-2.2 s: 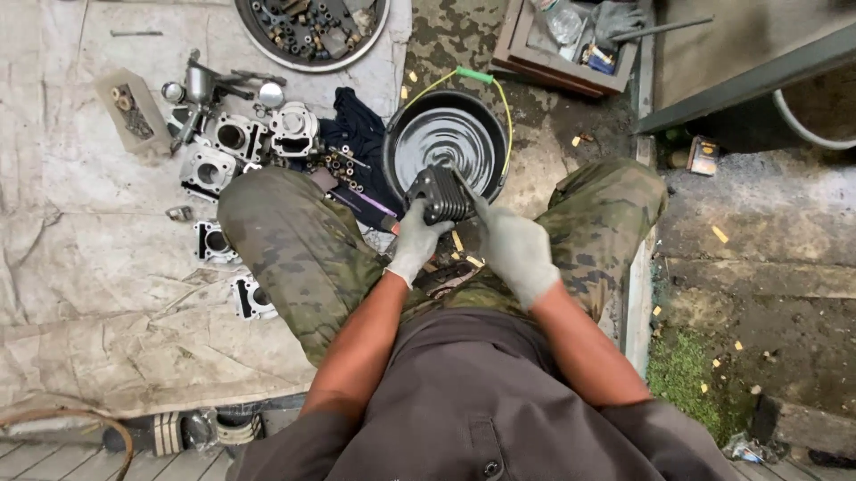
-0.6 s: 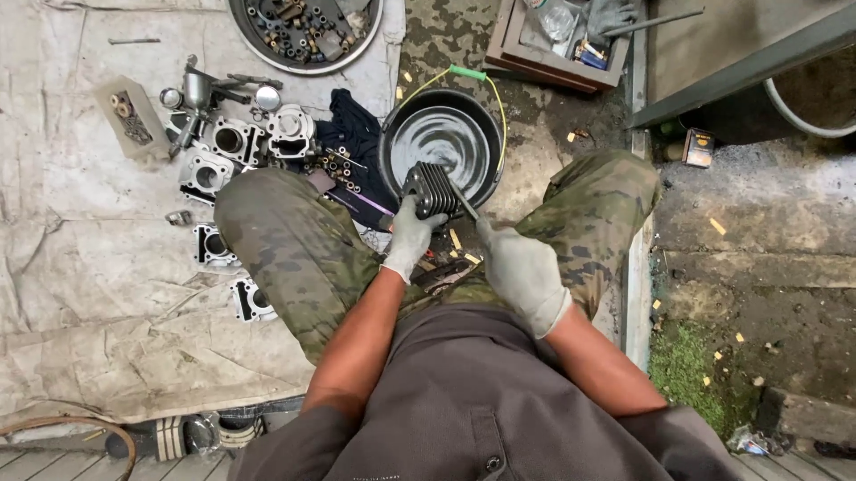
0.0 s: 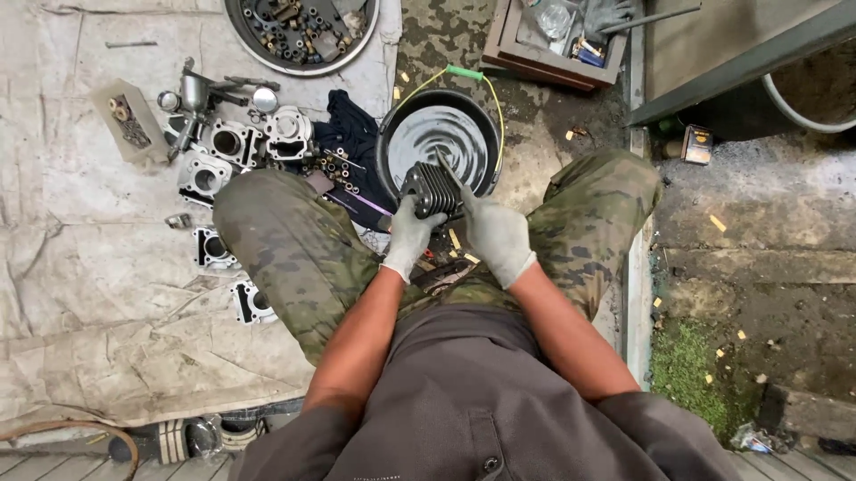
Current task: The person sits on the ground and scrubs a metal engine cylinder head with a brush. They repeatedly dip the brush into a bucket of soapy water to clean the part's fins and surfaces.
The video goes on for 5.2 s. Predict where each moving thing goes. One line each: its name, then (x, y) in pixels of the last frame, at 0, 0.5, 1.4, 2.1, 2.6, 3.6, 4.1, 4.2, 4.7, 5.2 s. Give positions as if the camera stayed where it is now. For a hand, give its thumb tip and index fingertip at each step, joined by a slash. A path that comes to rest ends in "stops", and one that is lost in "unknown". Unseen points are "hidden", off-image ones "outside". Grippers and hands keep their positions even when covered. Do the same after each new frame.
wire brush with orange handle: (455, 180) (463, 196) (459, 198) (466, 201) (463, 186) (480, 160) (472, 212) (471, 213) (462, 196) (455, 179)
right hand: (467, 214)/(462, 193) (478, 223)/(473, 211) (475, 247)/(469, 223) (478, 241)/(478, 227) (474, 217)/(470, 200) (495, 191)/(495, 167) (495, 249)/(491, 227) (493, 250)/(489, 229) (476, 231)/(466, 209) (469, 212)/(461, 197)

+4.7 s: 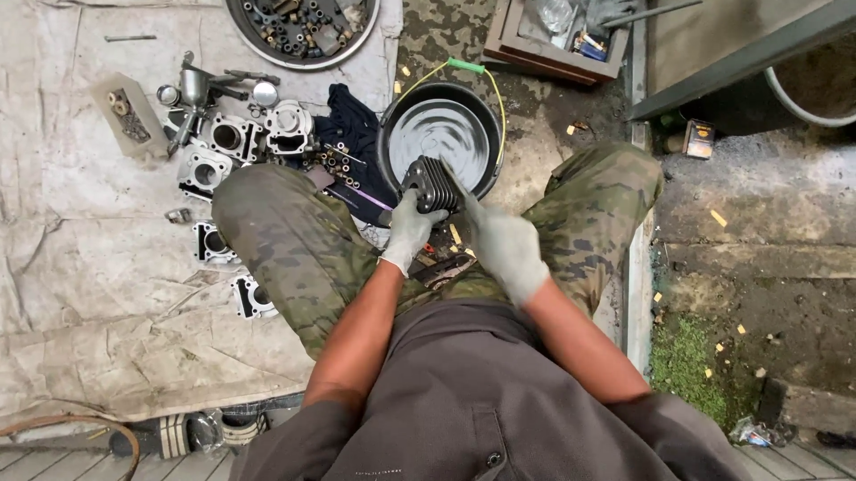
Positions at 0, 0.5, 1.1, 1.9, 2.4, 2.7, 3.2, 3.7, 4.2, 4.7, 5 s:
wire brush with orange handle: (461, 188) (454, 172) (462, 198) (459, 186) (452, 166) (451, 170) (457, 170) (468, 163) (467, 203) (459, 196) (451, 167)
right hand: (475, 223)/(465, 201) (468, 204)/(460, 190) (475, 235)/(472, 220) (474, 226)/(468, 215) (458, 186)/(451, 174) (458, 197)/(450, 181) (465, 196)/(460, 186) (482, 186)/(478, 172) (493, 238)/(487, 218) (475, 235)/(469, 217) (459, 194)/(454, 180)

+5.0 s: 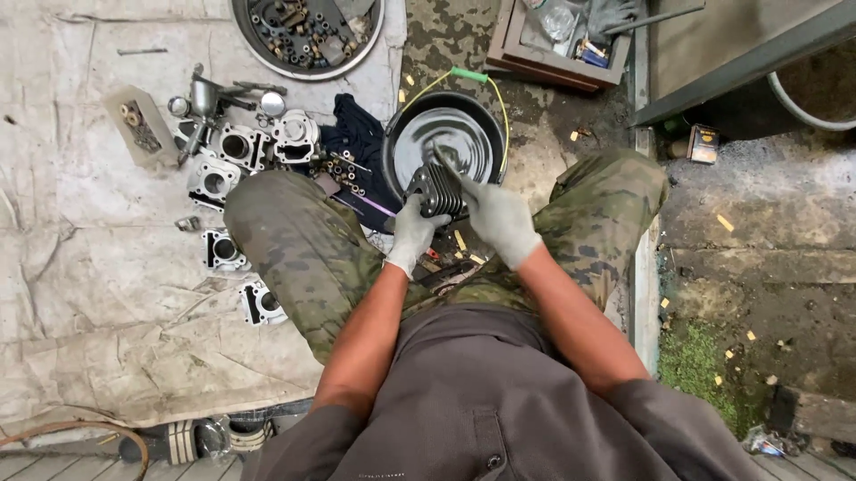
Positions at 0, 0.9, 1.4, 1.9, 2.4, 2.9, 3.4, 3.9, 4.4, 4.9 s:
wire brush with orange handle: (456, 174) (461, 193) (445, 159) (446, 169) (439, 152) (438, 155) (449, 163) (457, 159) (474, 209) (473, 211)
right hand: (464, 200)/(458, 187) (471, 216)/(464, 200) (455, 183)/(455, 159) (460, 208)/(459, 180) (446, 178)/(447, 166) (449, 189)/(450, 163) (456, 193)/(458, 171) (465, 186)/(471, 163) (494, 241)/(494, 215) (499, 248)/(494, 217)

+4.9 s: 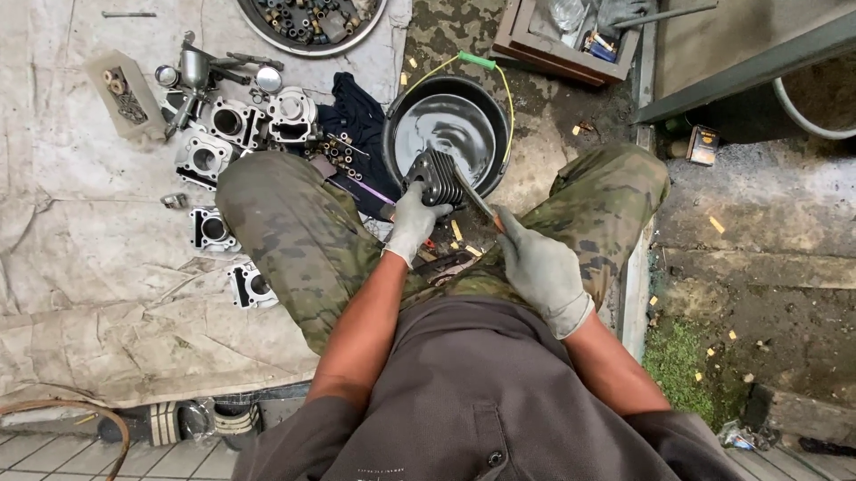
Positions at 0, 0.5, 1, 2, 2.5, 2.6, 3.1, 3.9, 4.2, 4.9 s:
wire brush with orange handle: (479, 202) (473, 198) (461, 182) (445, 142) (449, 154) (458, 180) (456, 167) (440, 140) (447, 160) (455, 171)
right hand: (504, 241)/(499, 209) (491, 232)/(489, 208) (473, 223)/(468, 192) (452, 170)/(452, 151) (453, 191)/(453, 164) (467, 221)/(467, 190) (468, 201)/(467, 172) (448, 172)/(450, 146) (457, 193)/(456, 171) (464, 203)/(465, 181)

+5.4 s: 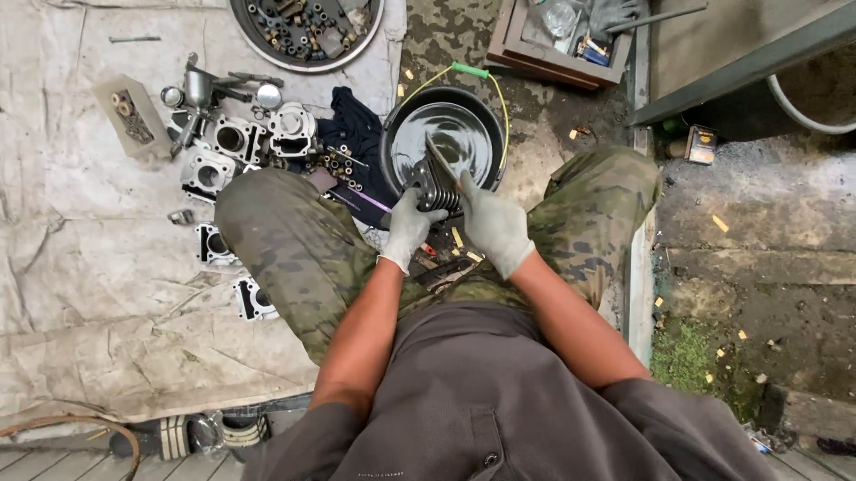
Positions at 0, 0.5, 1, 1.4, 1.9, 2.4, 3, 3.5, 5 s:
black finned engine cylinder: (435, 186) (438, 208) (437, 209) (448, 184) (446, 190) (440, 201) (448, 195) stops
wire brush with orange handle: (448, 168) (480, 166) (474, 171) (494, 163) (480, 150) (466, 159) (479, 149) (478, 152) (464, 165)
left hand: (446, 212)/(427, 193) (426, 181)/(426, 199) (438, 193)/(429, 202) (453, 193)/(441, 187) (451, 209)/(438, 197) (449, 206)/(434, 208) (456, 223)/(444, 198) (454, 227)/(441, 198) (469, 223)/(447, 208)
right hand: (460, 203)/(459, 176) (484, 198)/(489, 178) (479, 199)/(482, 180) (495, 192)/(502, 175) (480, 173)/(486, 162) (470, 179)/(476, 170) (478, 174)/(485, 161) (479, 176)/(486, 161) (471, 197)/(471, 176)

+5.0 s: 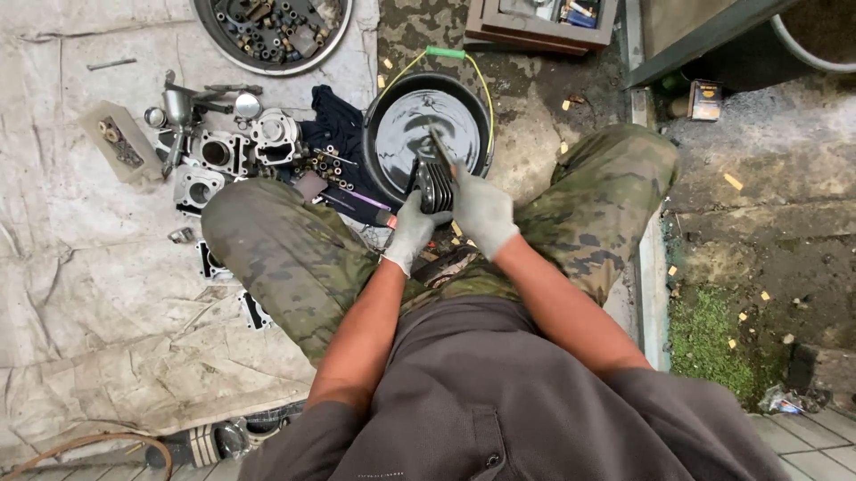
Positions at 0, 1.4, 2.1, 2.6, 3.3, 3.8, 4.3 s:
wire brush with orange handle: (445, 155) (479, 156) (453, 158) (451, 178) (448, 169) (451, 180) (446, 170)
right hand: (456, 188)/(455, 165) (485, 185)/(488, 164) (460, 192)/(462, 167) (460, 218)/(460, 188) (460, 206)/(456, 175) (460, 209)/(469, 188) (460, 206)/(454, 177)

